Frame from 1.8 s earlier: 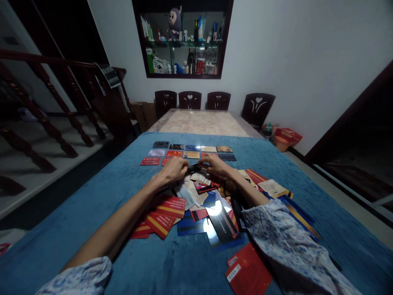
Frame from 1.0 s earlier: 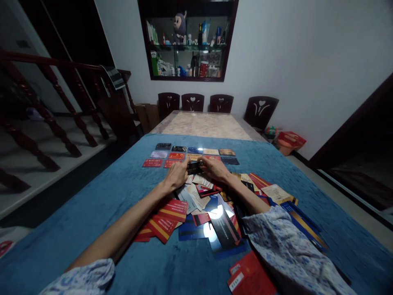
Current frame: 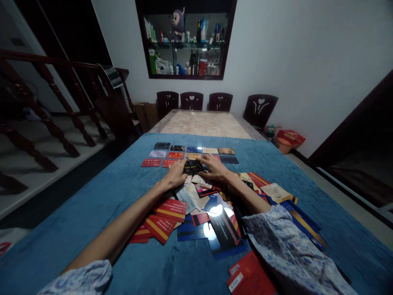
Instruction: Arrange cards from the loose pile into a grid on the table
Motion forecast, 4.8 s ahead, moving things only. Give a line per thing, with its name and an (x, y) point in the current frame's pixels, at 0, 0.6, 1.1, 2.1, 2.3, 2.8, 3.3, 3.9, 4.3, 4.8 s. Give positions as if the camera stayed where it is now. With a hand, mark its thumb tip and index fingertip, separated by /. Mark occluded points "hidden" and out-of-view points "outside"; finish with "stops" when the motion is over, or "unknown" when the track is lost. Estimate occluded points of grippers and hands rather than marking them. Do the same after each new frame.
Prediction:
black card with gold lettering: (193, 166) (191, 165) (186, 159) (179, 147) stops
left hand: (184, 174)/(188, 161) (182, 172)/(188, 163) (177, 164)/(184, 156) (171, 151)/(177, 148) stops
right hand: (199, 174)/(194, 160) (198, 173)/(196, 161) (194, 166)/(193, 158) (186, 152)/(186, 149) (186, 152)/(185, 148) (185, 152)/(184, 148) (186, 152)/(184, 149) (188, 149)/(184, 147) (192, 152)/(188, 152) (196, 162)/(190, 163)

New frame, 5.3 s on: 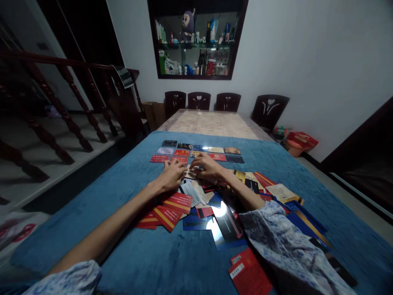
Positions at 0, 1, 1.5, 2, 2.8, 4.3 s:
red card with gold stripe: (179, 202) (178, 191) (178, 185) (176, 185) (173, 175) (175, 174)
left hand: (184, 175)/(188, 175) (177, 184)/(180, 181) (176, 190)/(179, 183) (172, 186)/(175, 184) (166, 179)/(173, 170) (168, 181)/(173, 168)
right hand: (194, 172)/(189, 171) (185, 186)/(180, 178) (184, 181)/(183, 181) (181, 186)/(180, 184) (185, 177)/(178, 171) (181, 182)/(181, 169)

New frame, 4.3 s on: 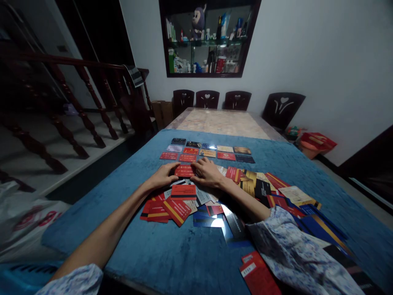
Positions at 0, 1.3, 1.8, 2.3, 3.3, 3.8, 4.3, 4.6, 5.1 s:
red card with gold stripe: (185, 170) (187, 156) stops
cream gold card: hidden hidden hidden hidden (200, 169) (198, 169) (197, 169) (195, 170) (191, 166)
left hand: (177, 178)/(182, 165) (179, 160)/(183, 157) (179, 160)/(184, 158) (179, 161)/(185, 157) (196, 170)/(196, 172) (202, 174)/(194, 175) (195, 177)/(193, 177) (189, 176)/(193, 173) (184, 168)/(188, 168)
right hand: (191, 178)/(190, 167) (194, 161)/(195, 158) (194, 162)/(195, 160) (194, 162)/(195, 159) (203, 168)/(202, 165) (206, 171)/(198, 170) (205, 170)/(198, 167) (200, 168)/(197, 168) (198, 165)/(195, 164)

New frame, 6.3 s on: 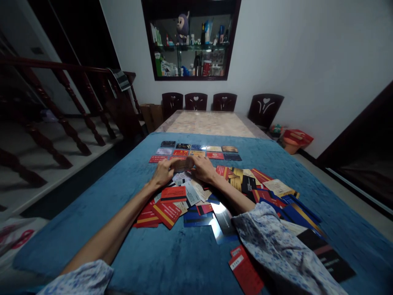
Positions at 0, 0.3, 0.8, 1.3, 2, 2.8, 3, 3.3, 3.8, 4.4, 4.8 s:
cream gold card: (182, 165) (188, 161) (202, 155) (213, 149) stops
left hand: (172, 169)/(180, 160) (179, 166)/(183, 157) (193, 161)/(197, 151) (204, 157)/(208, 150) (209, 150)/(210, 149) stops
right hand: (192, 169)/(187, 159) (197, 166)/(191, 155) (210, 159)/(206, 151) (219, 158)/(216, 149) (223, 150)/(219, 147) stops

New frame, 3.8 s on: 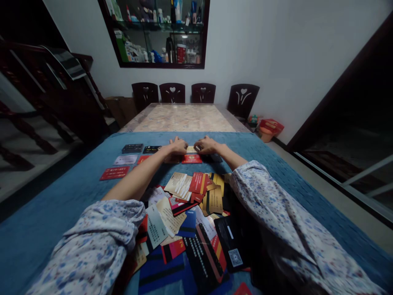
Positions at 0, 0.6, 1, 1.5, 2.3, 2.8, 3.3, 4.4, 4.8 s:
left hand: (182, 154)/(185, 153) (182, 154)/(185, 154) (182, 152)/(185, 150) (183, 160)/(187, 156) (200, 189)/(199, 185) (204, 193)/(196, 191) (203, 194)/(196, 195) (191, 182)/(193, 177) (184, 186)/(191, 177)
right hand: (199, 153)/(195, 149) (197, 152)/(195, 150) (198, 152)/(194, 148) (202, 159)/(195, 158) (208, 180)/(193, 176) (206, 182)/(198, 181) (207, 190)/(198, 182) (207, 175)/(197, 170) (206, 180)/(197, 170)

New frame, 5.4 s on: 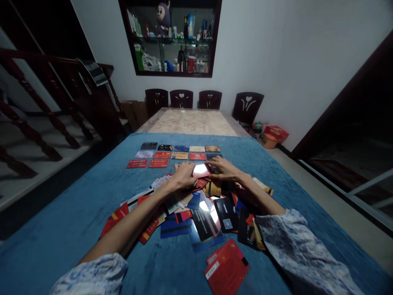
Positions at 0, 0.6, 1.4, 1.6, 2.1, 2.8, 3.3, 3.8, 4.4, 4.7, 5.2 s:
red card with gold stripe: (201, 170) (202, 172) (182, 169) (173, 168) (160, 165) (156, 163) (156, 163) (155, 164) (153, 170) stops
left hand: (195, 178)/(195, 172) (195, 177)/(195, 174) (171, 174)/(176, 171) (164, 173)/(170, 169) (153, 170)/(159, 166) (149, 168)/(155, 165) (149, 169)/(155, 165) (148, 169)/(155, 164) (158, 172)/(165, 168) (167, 175)/(173, 171) (189, 182)/(193, 177)
right hand: (208, 177)/(203, 164) (208, 179)/(203, 167) (190, 175)/(189, 167) (183, 175)/(184, 168) (170, 171)/(172, 165) (166, 167)/(168, 164) (166, 166)/(167, 165) (167, 165)/(167, 162) (196, 163)/(193, 163) (206, 167)/(203, 166) (215, 173)/(213, 172)

